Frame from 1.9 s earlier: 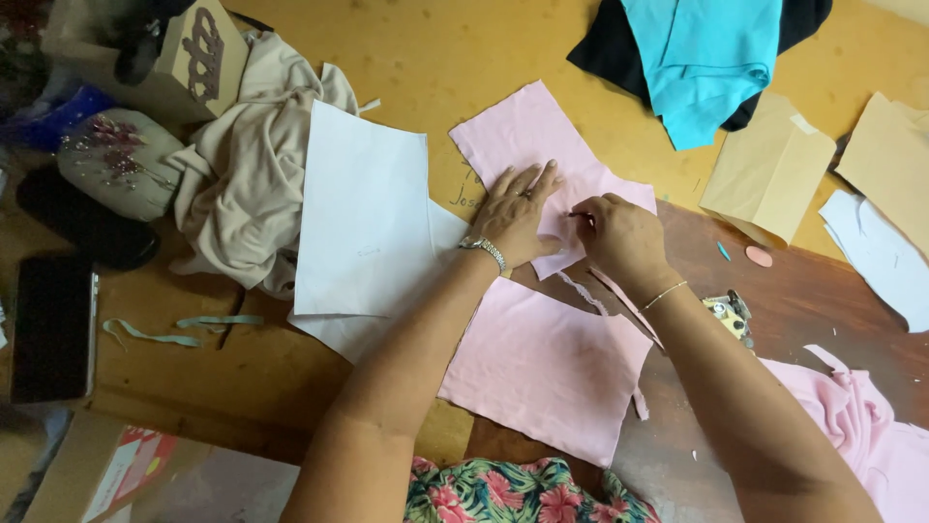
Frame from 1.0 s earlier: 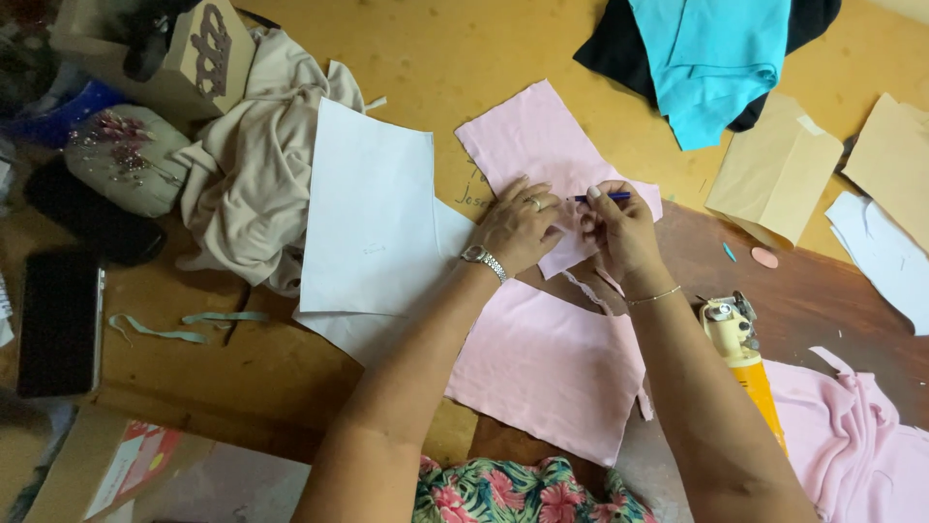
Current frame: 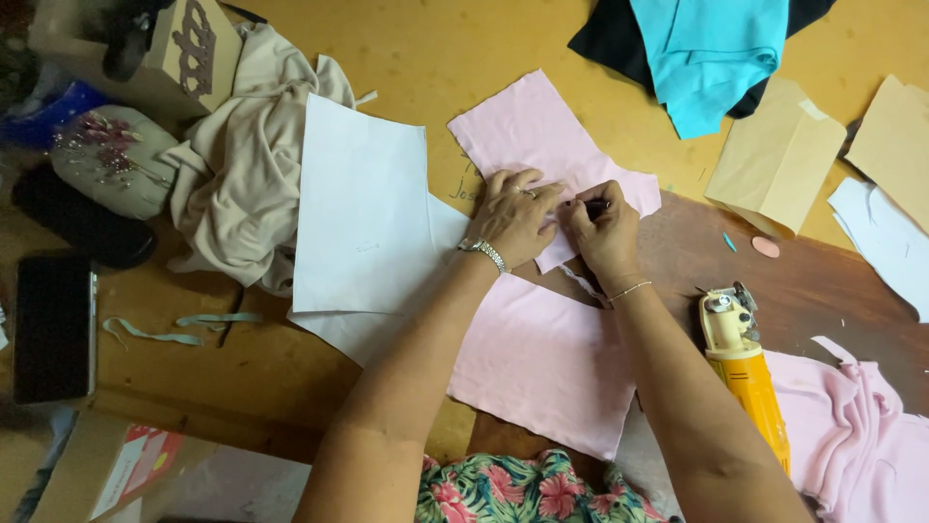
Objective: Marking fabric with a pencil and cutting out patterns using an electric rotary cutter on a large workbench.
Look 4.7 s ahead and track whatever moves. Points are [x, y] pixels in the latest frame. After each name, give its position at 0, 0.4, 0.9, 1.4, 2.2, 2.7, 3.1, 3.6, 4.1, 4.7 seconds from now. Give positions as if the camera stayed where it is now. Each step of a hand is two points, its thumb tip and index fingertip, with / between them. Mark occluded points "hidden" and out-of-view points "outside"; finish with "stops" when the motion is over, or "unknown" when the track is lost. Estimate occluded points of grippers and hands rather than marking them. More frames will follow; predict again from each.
dark blue pencil: [589, 205] [593, 207] [625, 307] [578, 383] [599, 383] [595, 418] [715, 281] [578, 243] [587, 321] [644, 469]
pink cut fabric piece with curved notch: [543, 148] [543, 148] [543, 148] [543, 148] [543, 148] [543, 148] [543, 148] [543, 148] [565, 211] [603, 225]
wide pink cut fabric piece: [543, 363] [543, 363] [543, 363] [543, 363] [543, 363] [562, 369] [599, 312] [595, 165] [594, 191] [636, 217]
left hand: [552, 226]/[550, 209] [552, 225]/[549, 211] [564, 262]/[564, 245] [554, 389]/[548, 388] [551, 389]/[555, 383] [491, 388]/[485, 389] [521, 203]/[529, 202] [489, 139]/[504, 122] [551, 138]/[557, 118] [619, 203]/[606, 191]
right hand: [577, 203]/[583, 199] [583, 206]/[586, 202] [602, 309]/[614, 303] [561, 385]/[567, 376] [575, 384]/[581, 379] [595, 447]/[583, 432] [711, 299]/[717, 269] [581, 267]/[570, 239] [574, 336]/[570, 319] [617, 463]/[610, 451]

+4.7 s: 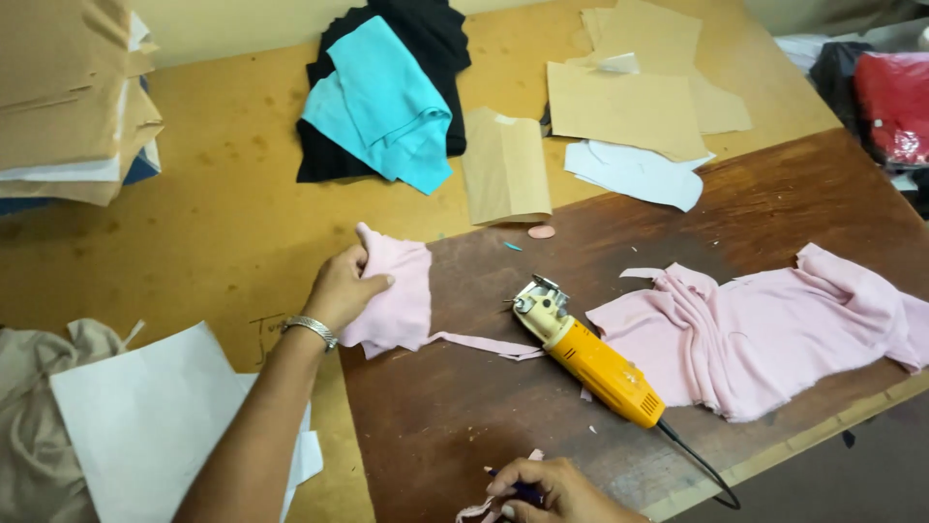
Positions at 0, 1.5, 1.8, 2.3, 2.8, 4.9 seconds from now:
dark blue pencil: [523, 493] [331, 295] [334, 253] stops
white paper pattern sheets: [160, 429] [152, 473] [240, 478] [258, 453] [192, 271] [202, 372]
yellow electric rotary cutter: [588, 353] [588, 353] [588, 353] [588, 353] [588, 353] [825, 215]
long pink fabric: [762, 334] [762, 334] [762, 334] [762, 334] [762, 334] [631, 361]
curly pink fabric scrap: [486, 504] [486, 504] [486, 504] [475, 511] outside hidden
thin pink fabric strip: [486, 344] [486, 344] [486, 344] [486, 344] [486, 344] [366, 407]
left hand: [390, 277]/[375, 273] outside [190, 508]/[183, 498] [209, 504]/[198, 502] [116, 330]/[136, 337] [384, 446]/[379, 409]
right hand: [502, 503]/[492, 495] [334, 315]/[336, 286] [355, 441]/[339, 417] outside/[459, 492] outside [824, 240]/[817, 243]

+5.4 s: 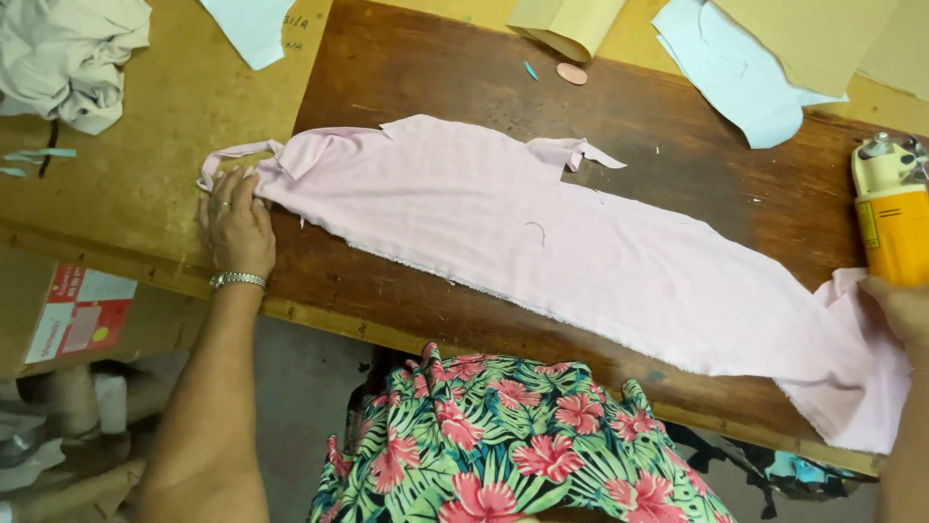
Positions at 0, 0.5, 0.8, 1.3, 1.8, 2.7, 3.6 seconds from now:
yellow electric rotary cutter: [893, 215] [914, 215] outside outside outside outside hidden
long pink fabric: [566, 254] [548, 227] [548, 228] [585, 234] [591, 241] [546, 247] [556, 265]
left hand: [254, 204]/[258, 178] [332, 174]/[322, 162] [347, 149]/[343, 145] [314, 149]/[321, 142] [325, 189]/[327, 204] [222, 239]/[251, 217] [544, 216]/[537, 213]
right hand: [862, 274]/[907, 281] [789, 266]/[809, 228] [636, 308]/[667, 254] [706, 317]/[726, 281] [874, 363]/[887, 375] [895, 413]/[924, 412] [757, 269]/[781, 267]

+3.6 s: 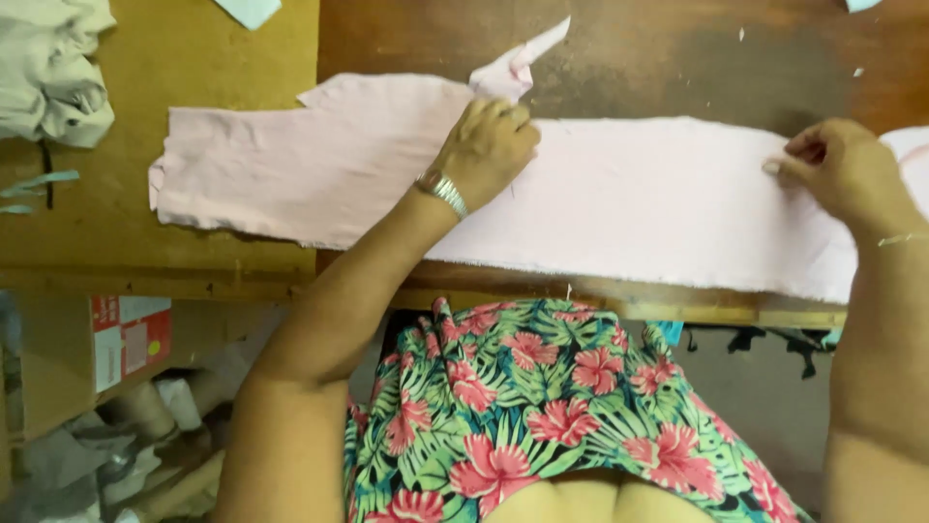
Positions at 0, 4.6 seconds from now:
left hand: [532, 145]/[524, 143] [392, 198]/[361, 139]

